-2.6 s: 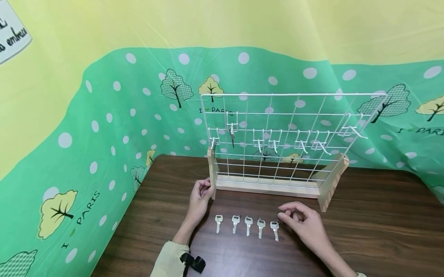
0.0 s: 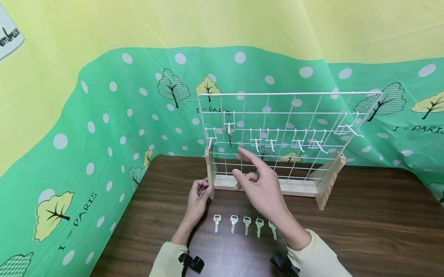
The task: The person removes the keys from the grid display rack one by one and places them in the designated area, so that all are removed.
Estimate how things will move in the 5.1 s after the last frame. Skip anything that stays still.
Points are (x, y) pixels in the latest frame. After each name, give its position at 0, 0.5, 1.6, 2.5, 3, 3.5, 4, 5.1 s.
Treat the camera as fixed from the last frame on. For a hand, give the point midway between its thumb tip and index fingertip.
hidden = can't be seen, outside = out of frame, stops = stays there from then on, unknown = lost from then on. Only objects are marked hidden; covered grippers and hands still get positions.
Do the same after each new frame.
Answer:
silver key: (230, 137) (230, 137) (230, 137) (229, 137) (225, 138) (225, 151) (236, 165) (265, 191)
right hand: (243, 159) (238, 149) (234, 135) (233, 136) (232, 139) (233, 146) (242, 158) (273, 184)

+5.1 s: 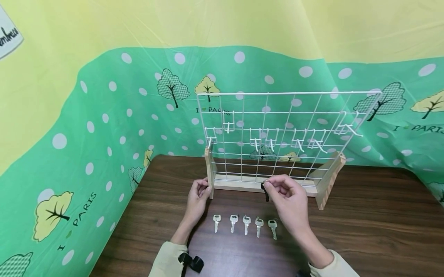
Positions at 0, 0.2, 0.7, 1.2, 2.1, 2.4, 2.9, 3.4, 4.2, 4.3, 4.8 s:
silver key: (265, 191) (269, 195) (283, 210) (298, 217) (292, 226) (288, 226) (287, 229) stops
right hand: (273, 184) (278, 189) (292, 204) (307, 212) (300, 220) (297, 220) (296, 222) (295, 221) (290, 223) stops

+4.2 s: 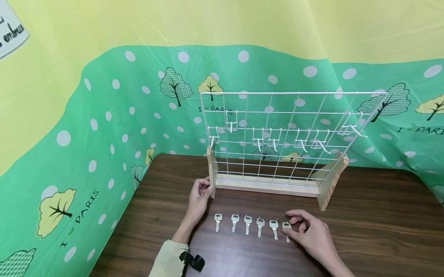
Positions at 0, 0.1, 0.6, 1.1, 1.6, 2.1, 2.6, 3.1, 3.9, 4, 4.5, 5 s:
right hand: (292, 223) (292, 223) (292, 222) (296, 218) (290, 213) (274, 203) (253, 193) (240, 177) (229, 157) (228, 155) (224, 149) (219, 146)

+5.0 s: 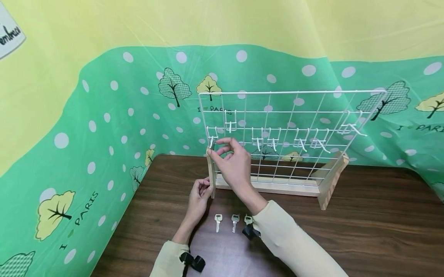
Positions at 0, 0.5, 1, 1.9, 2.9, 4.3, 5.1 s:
silver key: (213, 146) (213, 146) (213, 146) (212, 148) (210, 157) (232, 185) (260, 206)
right hand: (218, 147) (217, 146) (218, 146) (218, 147) (217, 152) (240, 182) (268, 201)

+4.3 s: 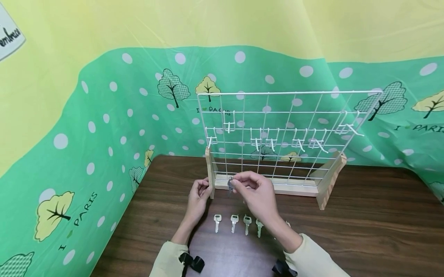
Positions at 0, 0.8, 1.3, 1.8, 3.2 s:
silver key: (231, 185) (259, 206) (284, 215) (302, 220) (298, 233)
right hand: (239, 182) (267, 201) (294, 210) (312, 214) (307, 227)

